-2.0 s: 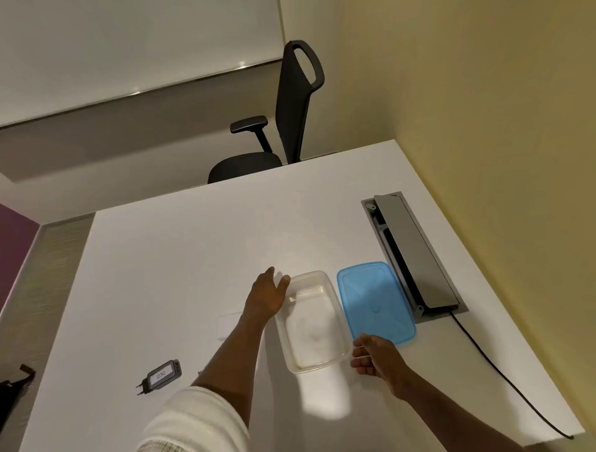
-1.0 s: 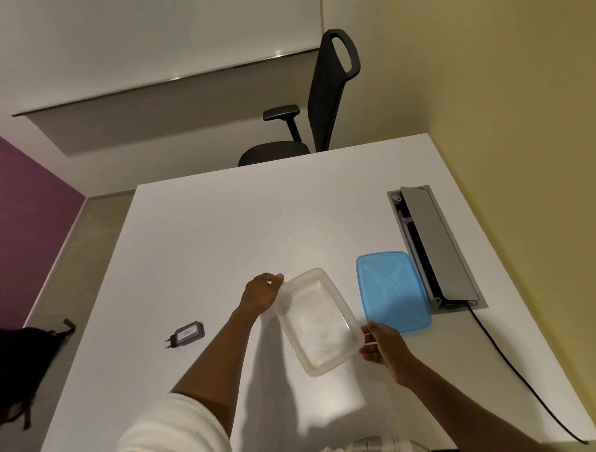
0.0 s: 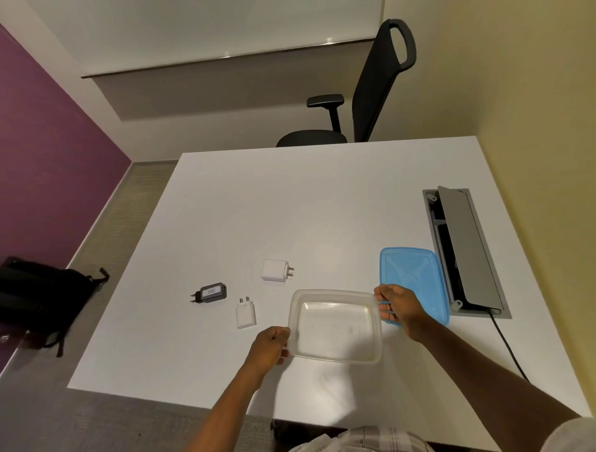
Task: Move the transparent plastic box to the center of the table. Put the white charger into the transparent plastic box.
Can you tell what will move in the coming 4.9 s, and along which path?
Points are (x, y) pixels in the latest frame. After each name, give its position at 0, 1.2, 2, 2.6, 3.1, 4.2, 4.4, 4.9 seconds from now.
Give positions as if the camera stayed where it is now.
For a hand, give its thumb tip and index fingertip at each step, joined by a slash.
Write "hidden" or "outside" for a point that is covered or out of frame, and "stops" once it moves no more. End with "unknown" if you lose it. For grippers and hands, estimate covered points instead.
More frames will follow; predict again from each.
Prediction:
narrow white charger: (246, 314) (246, 314) (240, 315) (245, 313) (297, 316) (301, 323) (292, 321) (292, 321)
left hand: (285, 331)/(290, 336) (218, 327)/(221, 340) (238, 334)/(224, 318) stops
right hand: (379, 286)/(374, 294) (311, 265)/(307, 257) (240, 328)/(242, 299) (237, 331)/(246, 301) (295, 335)/(303, 300) (298, 338)/(302, 307) (297, 324)/(302, 297) (231, 293)/(216, 276)

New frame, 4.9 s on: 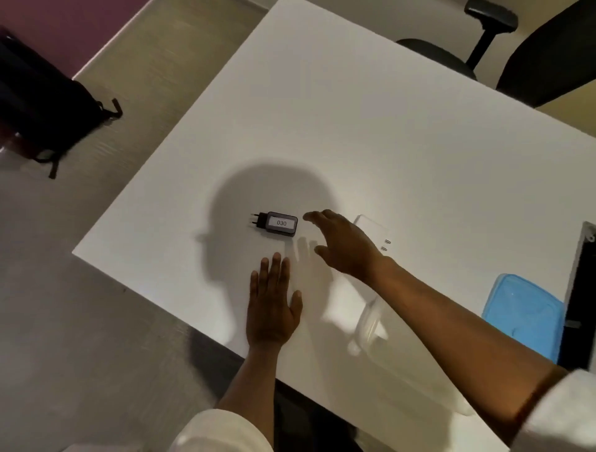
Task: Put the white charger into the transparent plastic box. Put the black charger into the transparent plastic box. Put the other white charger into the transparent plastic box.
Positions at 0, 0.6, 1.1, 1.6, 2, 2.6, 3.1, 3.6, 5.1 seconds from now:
black charger with label: (277, 223) (272, 224) (313, 239) (368, 280) (414, 331) (401, 330) (400, 336) stops
square white charger: (371, 231) (371, 231) (371, 231) (371, 231) (371, 231) (371, 231) (371, 231) (363, 230) (369, 273)
left hand: (295, 290)/(281, 260) (293, 289)/(274, 260) (293, 289)/(274, 261) (296, 292)/(279, 260) (302, 297)/(292, 261) stops
right hand: (316, 246)/(304, 215) (287, 230)/(264, 211) (307, 258)/(315, 225) (355, 295)/(381, 268) (397, 343)/(426, 320) (388, 343)/(410, 325) (380, 269)/(392, 261) (347, 232)/(373, 221) (351, 288)/(372, 252)

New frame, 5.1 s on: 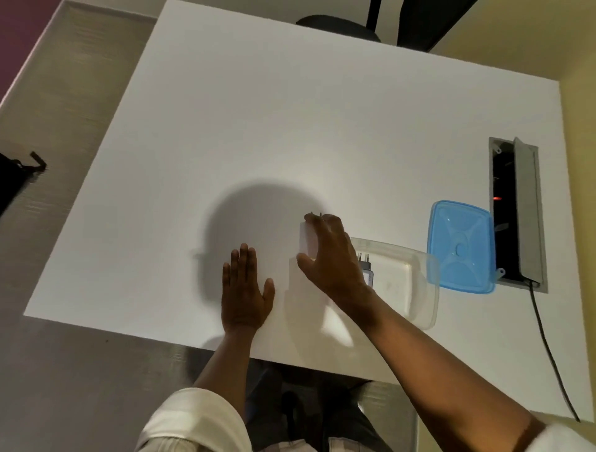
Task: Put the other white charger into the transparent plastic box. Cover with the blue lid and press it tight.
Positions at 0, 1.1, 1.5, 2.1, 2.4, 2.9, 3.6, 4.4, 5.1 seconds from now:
square white charger: (313, 237) (391, 287) (387, 286) (392, 288) (392, 288) (392, 288) (392, 288) (392, 288) hidden
blue plastic lid: (461, 247) (461, 247) (461, 247) (461, 247) (461, 247) (459, 251) (452, 249) (452, 233) (398, 283)
left hand: (268, 278)/(248, 250) (355, 282)/(345, 244) (356, 282)/(345, 244) (379, 272)/(371, 230) (424, 248)/(415, 207) (466, 224)/(454, 207) (467, 214)/(454, 199) (458, 182)/(453, 182) (409, 295)/(378, 252)
right hand: (300, 255)/(309, 217) (378, 299)/(393, 268) (375, 301)/(388, 268) (431, 279)/(448, 253) (487, 271)/(495, 254) (508, 294)/(511, 288) (496, 285)/(495, 285) (504, 267)/(509, 271) (435, 328)/(452, 302)

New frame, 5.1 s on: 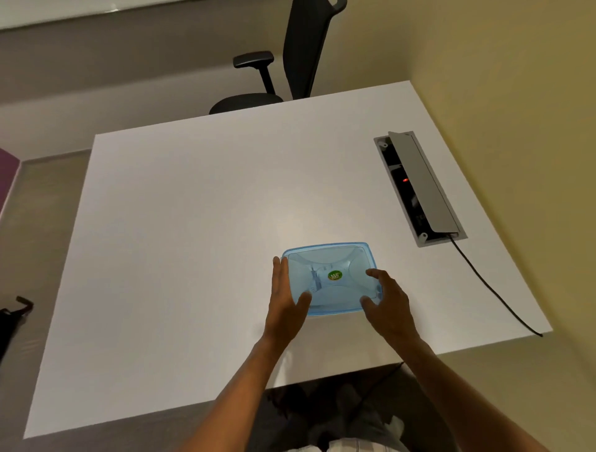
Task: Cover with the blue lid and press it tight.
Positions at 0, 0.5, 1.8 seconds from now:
right hand: (362, 300)/(368, 274) (356, 299)/(361, 273) (333, 278)/(348, 246)

